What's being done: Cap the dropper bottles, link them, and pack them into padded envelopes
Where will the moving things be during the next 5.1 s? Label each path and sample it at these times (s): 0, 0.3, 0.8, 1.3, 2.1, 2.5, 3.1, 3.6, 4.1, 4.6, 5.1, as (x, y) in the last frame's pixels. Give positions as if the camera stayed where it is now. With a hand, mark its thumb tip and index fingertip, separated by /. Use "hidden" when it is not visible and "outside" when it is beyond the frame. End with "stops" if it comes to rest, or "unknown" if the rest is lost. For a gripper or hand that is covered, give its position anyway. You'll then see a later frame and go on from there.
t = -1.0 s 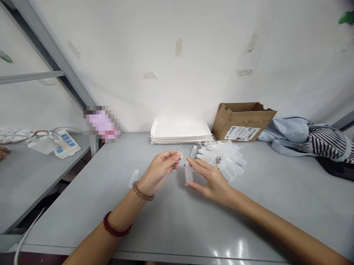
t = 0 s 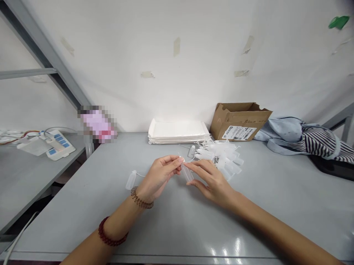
translucent dropper bottle with tether: (188, 174) (188, 175) (188, 175) (188, 176) (193, 168) (195, 172) (195, 172) (195, 171) (194, 170) (196, 169) (193, 172)
white dropper cap: (183, 161) (182, 163) (182, 164) (182, 163) (183, 163) (184, 167) (185, 167) (185, 167) (185, 167) stops
left hand: (184, 159)/(185, 165) (184, 160)/(185, 166) (185, 161)/(183, 168) (186, 162)/(183, 169) (185, 164)/(188, 161) (185, 169)/(190, 165) (186, 171)/(188, 164) (188, 165)/(190, 169) (186, 161)/(180, 177) (188, 169)/(191, 169) (187, 165)/(181, 178)
right hand: (189, 179)/(184, 164) (189, 181)/(184, 167) (190, 182)/(185, 168) (190, 183)/(185, 168) (193, 173)/(187, 163) (195, 165)/(193, 178) (194, 164)/(195, 179) (195, 164)/(194, 179) (192, 171)/(188, 172) (194, 165)/(196, 176) (194, 175)/(190, 169)

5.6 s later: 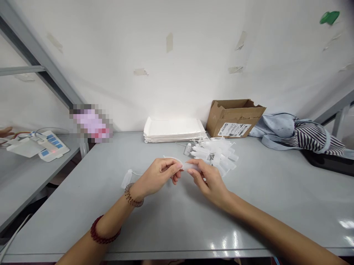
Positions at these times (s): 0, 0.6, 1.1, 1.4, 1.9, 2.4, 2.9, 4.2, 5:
translucent dropper bottle with tether: (189, 167) (191, 164) (224, 142) hidden hidden hidden hidden hidden hidden
white dropper cap: (180, 166) (184, 164) (213, 137) hidden hidden hidden hidden hidden hidden
translucent dropper bottle with tether: (127, 179) (127, 179) (127, 179) (127, 179) (127, 179) (127, 178) (141, 173) (181, 174) (180, 175)
white dropper cap: hidden hidden hidden hidden hidden (132, 151) (139, 147) (177, 160) (177, 161)
left hand: (183, 164)/(181, 178) (182, 166)/(184, 162) (135, 143)/(137, 143) (147, 147)/(150, 139) (143, 147)/(143, 146) (133, 150)/(131, 146) (143, 147)/(143, 146) (179, 159)/(179, 160) (176, 161)/(178, 148)
right hand: (190, 169)/(186, 167) (193, 158)/(199, 172) (218, 138)/(216, 135) (220, 137)/(216, 139) (226, 132)/(220, 136) (124, 185)/(134, 168) (143, 183)/(138, 163) (185, 183)/(182, 169) (186, 183)/(190, 182)

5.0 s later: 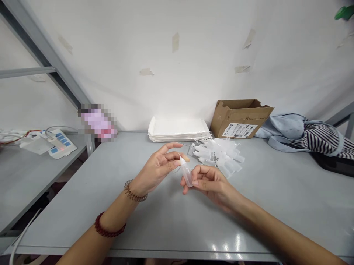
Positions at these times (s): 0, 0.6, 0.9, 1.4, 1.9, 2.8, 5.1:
left hand: (181, 161)/(183, 148) (185, 164)/(192, 154) (188, 163)/(191, 165) (187, 163)/(187, 163) (187, 163)/(189, 164) (187, 162)/(192, 165) (184, 159)/(182, 158)
right hand: (192, 183)/(195, 183) (192, 188)/(203, 184) (191, 184)/(203, 183) (189, 182)/(202, 185) (189, 180)/(203, 184) (190, 180)/(206, 185) unknown

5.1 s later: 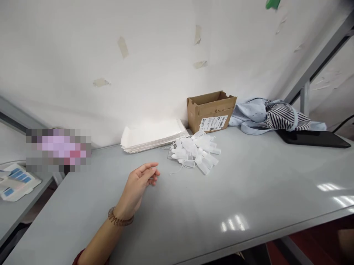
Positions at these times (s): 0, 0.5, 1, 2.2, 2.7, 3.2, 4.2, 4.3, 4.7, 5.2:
capped translucent dropper bottle: hidden hidden hidden hidden hidden (181, 149) (181, 167) (180, 168) (175, 178) (176, 177)
left hand: (159, 166)/(160, 165) (156, 168)/(159, 165) (159, 169)/(162, 167) (158, 178)/(164, 184) (158, 170)/(163, 169) (157, 172)/(157, 180) (160, 168)/(162, 164) (160, 168)/(160, 163) (162, 175)/(167, 175) (161, 175)/(167, 177)

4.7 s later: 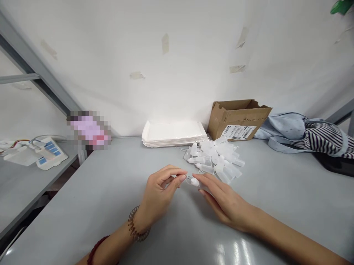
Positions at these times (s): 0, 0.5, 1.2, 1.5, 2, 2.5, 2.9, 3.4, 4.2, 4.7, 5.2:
capped translucent dropper bottle: (196, 183) (197, 181) (197, 182) (197, 182) (197, 184) (196, 188) (196, 189) (175, 159) (166, 152) stops
left hand: (184, 176)/(189, 177) (183, 176)/(189, 179) (183, 176)/(189, 179) (183, 176)/(189, 180) (184, 180)/(189, 185) (186, 184)/(191, 190) (187, 186)/(194, 190) (165, 160)/(167, 164) (156, 156)/(159, 155) (187, 183)/(185, 167) (181, 179)/(188, 181)
right hand: (203, 192)/(191, 177) (206, 192)/(193, 179) (205, 192)/(191, 177) (206, 192)/(191, 178) (206, 193)/(191, 181) (205, 197)/(189, 185) (203, 195)/(189, 187) (208, 171)/(203, 160) (194, 148)/(193, 148) (201, 167)/(202, 159) (204, 177)/(202, 169)

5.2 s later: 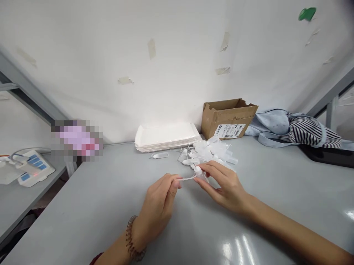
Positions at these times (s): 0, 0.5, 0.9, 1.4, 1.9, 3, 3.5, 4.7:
capped translucent dropper bottle: (199, 172) (193, 178) (193, 179) (193, 181) (193, 181) (191, 186) (190, 188) (163, 160)
left hand: (176, 182)/(184, 183) (177, 186)/(189, 184) (180, 187)/(191, 188) (179, 189)/(191, 189) (179, 189)/(191, 191) (182, 192)/(187, 200) (181, 194)/(186, 205) (166, 173)/(169, 172)
right hand: (199, 178)/(196, 170) (202, 178)/(190, 173) (203, 180)/(190, 174) (203, 181)/(189, 175) (202, 181)/(190, 175) (200, 186)/(191, 183) (197, 188)/(190, 186) (200, 176)/(199, 176)

